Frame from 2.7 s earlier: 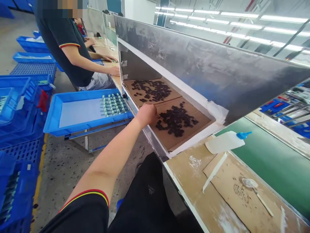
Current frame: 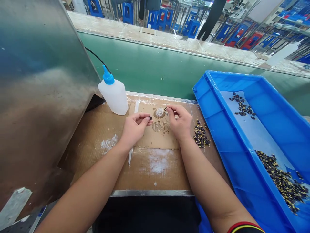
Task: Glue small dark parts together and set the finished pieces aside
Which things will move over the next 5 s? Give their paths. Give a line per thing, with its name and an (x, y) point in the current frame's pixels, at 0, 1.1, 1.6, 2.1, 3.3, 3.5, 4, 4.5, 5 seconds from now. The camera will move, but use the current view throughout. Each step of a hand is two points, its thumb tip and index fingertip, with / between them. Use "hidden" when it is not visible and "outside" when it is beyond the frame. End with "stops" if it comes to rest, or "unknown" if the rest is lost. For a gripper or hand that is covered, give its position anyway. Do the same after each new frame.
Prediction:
small black and yellow part: (166, 109) (161, 109) (168, 106) (170, 115) (160, 120) stops
left hand: (151, 117)/(150, 116) (150, 117)/(151, 116) (150, 117)/(149, 115) (155, 124)/(151, 124) (151, 119)/(147, 118) (152, 121)/(148, 119) (153, 122)/(147, 120) (154, 123)/(149, 121) (156, 125)/(151, 122)
right hand: (170, 109)/(166, 108) (165, 109)/(160, 108) (171, 108)/(169, 108) (174, 112)/(173, 114) (166, 121)/(164, 121) (166, 122)/(164, 122) stops

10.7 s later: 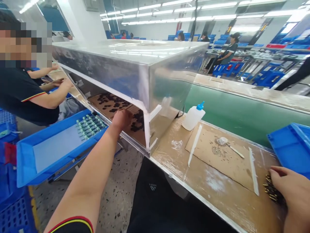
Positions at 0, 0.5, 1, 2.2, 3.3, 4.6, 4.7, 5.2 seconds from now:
small dark plastic shell: hidden hidden hidden (216, 132) (218, 132) (230, 136) stops
small black and yellow part: hidden (261, 139) (237, 135) (233, 136) (256, 133) (241, 141) (239, 142) (238, 142)

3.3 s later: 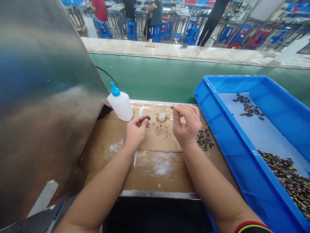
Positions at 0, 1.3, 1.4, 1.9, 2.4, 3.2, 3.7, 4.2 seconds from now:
small dark plastic shell: (148, 118) (154, 122) (153, 123) (154, 124) (155, 124) (158, 124) stops
small black and yellow part: (172, 107) (161, 126) (160, 127) (159, 127) (159, 127) (160, 127) (162, 126) (164, 126)
left hand: (149, 118)/(148, 116) (153, 123)/(151, 123) (153, 123)/(151, 123) (154, 124)/(153, 125) (155, 124)/(153, 125) (159, 127)/(157, 125) (159, 128)/(159, 125) (160, 130)/(161, 124)
right hand: (173, 110)/(169, 109) (163, 131)/(162, 126) (163, 131)/(162, 126) (162, 132)/(162, 128) (162, 131)/(161, 127) (163, 131)/(162, 127) (166, 129)/(162, 127) (168, 130)/(166, 131)

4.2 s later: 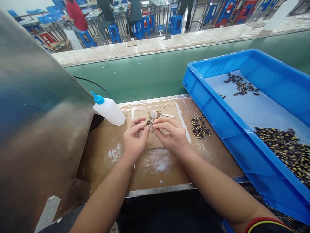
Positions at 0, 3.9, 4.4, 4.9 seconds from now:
left hand: (150, 128)/(149, 123) outside/(6, 196) unknown

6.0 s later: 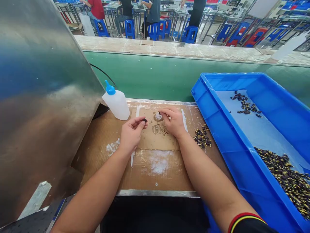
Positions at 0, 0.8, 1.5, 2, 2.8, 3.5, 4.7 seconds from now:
small dark plastic shell: (145, 120) (145, 120) (146, 121) (144, 120) (149, 122) (149, 124) (153, 125)
small black and yellow part: (159, 113) (159, 113) (164, 109) (168, 112) (154, 126) (153, 128) (156, 127)
left hand: (148, 121)/(145, 118) (147, 121)/(145, 117) (147, 121)/(146, 118) (146, 120)/(144, 120) (149, 123)/(146, 123) (149, 126)/(147, 128) (152, 129)/(152, 127)
right hand: (162, 112)/(157, 112) (162, 112)/(158, 112) (169, 110)/(166, 109) (172, 111)/(171, 111) (158, 131)/(155, 128) (158, 132)/(155, 130) (160, 130)/(156, 129)

